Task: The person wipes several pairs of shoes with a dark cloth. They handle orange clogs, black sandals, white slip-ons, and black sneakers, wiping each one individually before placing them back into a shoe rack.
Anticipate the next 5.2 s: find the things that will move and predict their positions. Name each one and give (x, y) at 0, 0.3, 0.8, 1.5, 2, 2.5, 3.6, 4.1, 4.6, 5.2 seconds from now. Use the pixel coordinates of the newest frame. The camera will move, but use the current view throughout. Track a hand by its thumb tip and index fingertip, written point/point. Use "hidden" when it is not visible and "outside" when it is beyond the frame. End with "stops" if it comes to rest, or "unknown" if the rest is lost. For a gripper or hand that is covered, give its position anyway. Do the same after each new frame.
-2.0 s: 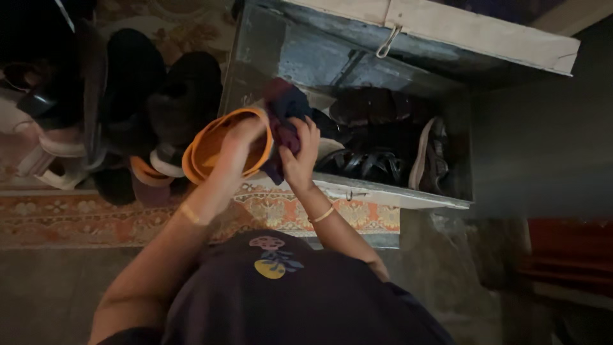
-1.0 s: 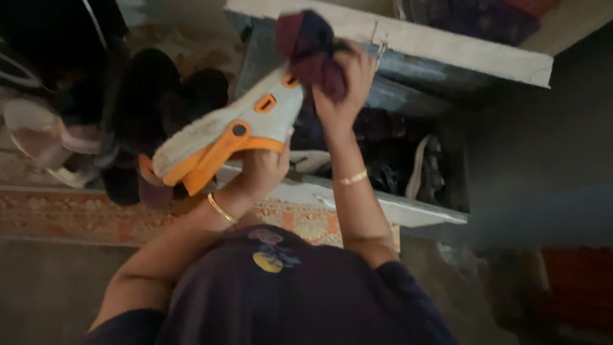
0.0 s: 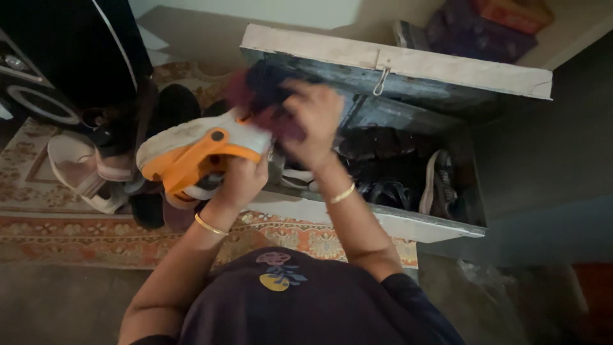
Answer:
white and orange clog: (213, 144) (283, 109) (250, 142) (242, 113) (234, 93) (228, 104) (224, 92) (171, 108) (183, 111) (177, 114)
maroon and navy cloth: (266, 99) (252, 120) (291, 62) (299, 67) (258, 158) (294, 71) (259, 138) (200, 111) (198, 179) (223, 174)
left hand: (266, 150)/(270, 140) (226, 133)/(242, 120) (202, 141)/(253, 103) (245, 167)/(257, 134) (218, 134)/(243, 107) (237, 149)/(245, 106) (235, 134)/(265, 123) (155, 115)/(182, 96) (149, 80)/(179, 75) (179, 99)/(181, 94)
right hand: (274, 121)/(288, 107) (261, 160)/(267, 132) (302, 86)/(317, 56) (301, 89)/(326, 51) (257, 176)/(273, 149) (287, 94)/(322, 63) (258, 161)/(266, 131) (206, 138)/(196, 104) (204, 212)/(189, 181) (239, 189)/(232, 164)

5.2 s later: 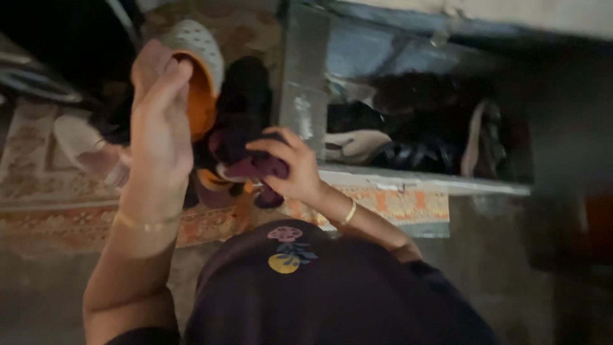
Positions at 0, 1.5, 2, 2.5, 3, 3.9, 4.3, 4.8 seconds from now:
maroon and navy cloth: (244, 158) (443, 145) (361, 97) (325, 69) (299, 73) (326, 103) (334, 116) (388, 105)
black strappy sandal: (417, 156) (378, 116) (304, 131) (306, 130) (292, 139) (286, 149) (293, 150) (301, 115)
left hand: (180, 79)/(180, 69) (361, 118)/(351, 99) (292, 135)/(266, 102) (304, 174)/(269, 133) (294, 181)/(251, 150) (317, 77)/(300, 31) (306, 93)/(288, 84) (331, 129)/(299, 79)
right hand: (264, 172)/(253, 146) (444, 157)/(463, 143) (369, 111)/(375, 88) (333, 78)/(332, 53) (311, 93)/(309, 66) (323, 110)/(330, 66) (359, 110)/(350, 102) (408, 108)/(415, 89)

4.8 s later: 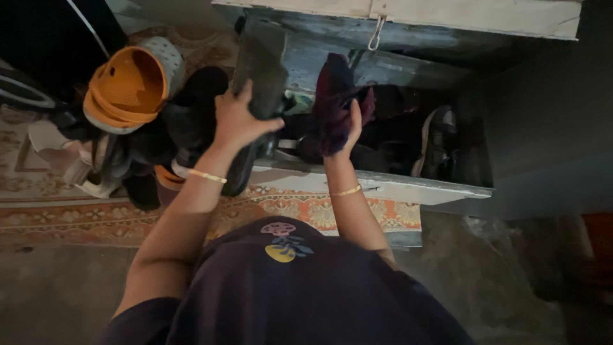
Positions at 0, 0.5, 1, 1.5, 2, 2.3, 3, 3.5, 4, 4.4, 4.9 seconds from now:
maroon and navy cloth: (337, 103) (242, 120) (289, 89) (257, 189) (245, 99) (291, 116) (281, 90) (276, 89) (321, 75) (291, 95) (310, 102)
black strappy sandal: (254, 110) (250, 103) (249, 114) (227, 110) (242, 139) (217, 125) (239, 142) (262, 141) (249, 134) (263, 128) (260, 113)
left hand: (281, 123)/(251, 78) (211, 84)/(257, 82) (209, 83)/(253, 76) (173, 78)/(238, 61) (198, 105)/(228, 89) (164, 101)/(213, 88) (196, 110)/(237, 106) (234, 111)/(267, 115) (213, 90)/(254, 95) (234, 87)/(272, 89) (240, 98)/(256, 77)
right hand: (354, 105)/(362, 89) (267, 172)/(259, 140) (288, 125)/(308, 98) (271, 229)/(258, 209) (258, 133)/(250, 97) (293, 99)/(290, 83) (280, 81)/(279, 54) (272, 91)/(270, 46) (324, 84)/(339, 39) (293, 110)/(299, 66) (297, 133)/(325, 74)

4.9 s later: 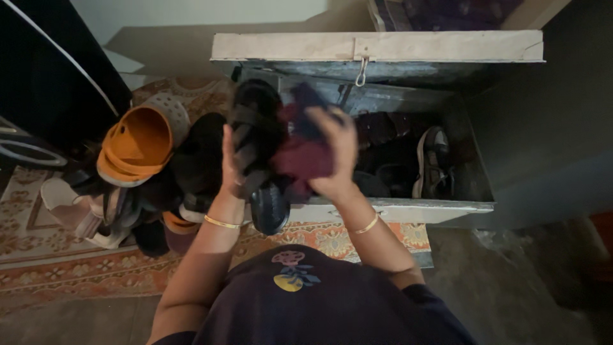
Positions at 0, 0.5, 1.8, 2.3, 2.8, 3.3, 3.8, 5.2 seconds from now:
maroon and navy cloth: (302, 142) (284, 193) (258, 192) (259, 156) (280, 167) (283, 174) (268, 155) (265, 153)
black strappy sandal: (259, 153) (228, 138) (223, 130) (248, 138) (223, 143) (233, 147) (243, 146) (242, 170)
left hand: (239, 142)/(252, 121) (182, 122)/(224, 98) (177, 127)/(217, 98) (205, 136)/(222, 113) (182, 138)/(232, 114) (189, 152)/(228, 119) (212, 139)/(250, 125) (212, 156)/(247, 138)
right hand: (293, 170)/(313, 116) (286, 203)/(282, 167) (271, 233)/(253, 203) (265, 197)/(263, 155) (288, 188)/(283, 151) (282, 172)/(284, 143) (266, 176)/(258, 161) (268, 183)/(271, 140)

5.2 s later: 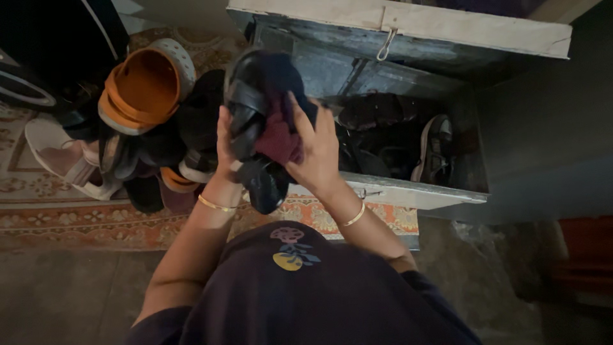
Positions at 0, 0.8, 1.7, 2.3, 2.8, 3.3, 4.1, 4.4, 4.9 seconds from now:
maroon and navy cloth: (281, 113) (295, 124) (263, 141) (212, 160) (188, 146) (343, 156) (379, 171) (384, 172) (284, 135)
black strappy sandal: (252, 129) (280, 169) (234, 103) (155, 71) (234, 98) stops
black strappy sandal: (359, 158) (359, 158) (359, 158) (359, 158) (359, 158) (359, 158) (361, 146) (357, 133) (300, 157)
left hand: (223, 110)/(260, 95) (247, 141)/(282, 153) (211, 88)/(256, 97) (124, 61)/(150, 51) (149, 85)/(131, 70) (331, 145)/(335, 120) (345, 166)/(334, 154) (314, 144)/(292, 138) (288, 188)/(256, 156)
right hand: (280, 145)/(289, 99) (282, 113)/(279, 62) (263, 185)/(268, 139) (236, 175)/(213, 151) (198, 156)/(176, 121) (353, 157)/(354, 137) (382, 168)/(393, 152) (386, 166)/(399, 148) (279, 145)/(278, 118)

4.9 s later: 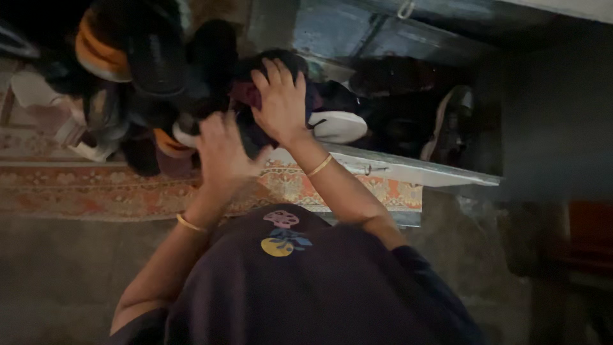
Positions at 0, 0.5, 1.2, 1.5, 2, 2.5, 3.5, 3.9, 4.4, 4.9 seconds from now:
maroon and navy cloth: (263, 91) (264, 150) (309, 72) (304, 124) (321, 117) (312, 128) (255, 163) (314, 36) (306, 160) (316, 33)
black strappy sandal: (261, 115) (267, 110) (267, 118) (270, 121) (288, 51) (309, 49) (270, 45) (286, 74) (241, 44) (284, 84)
left hand: (265, 150)/(230, 113) (263, 159)/(234, 125) (263, 149)/(227, 131) (259, 135)/(258, 133) (269, 119)/(290, 77) (289, 112)/(303, 85) (216, 62)/(262, 45) (250, 90)/(290, 72) (201, 70)/(236, 51) (288, 120)/(287, 86)
right hand: (258, 102)/(257, 70) (257, 147)/(253, 124) (307, 76)/(327, 61) (298, 127)/(314, 106) (298, 149)/(315, 118) (309, 129)/(320, 105) (257, 198)/(252, 177) (278, 100)/(306, 34) (305, 173)/(304, 143) (319, 48)/(327, 15)

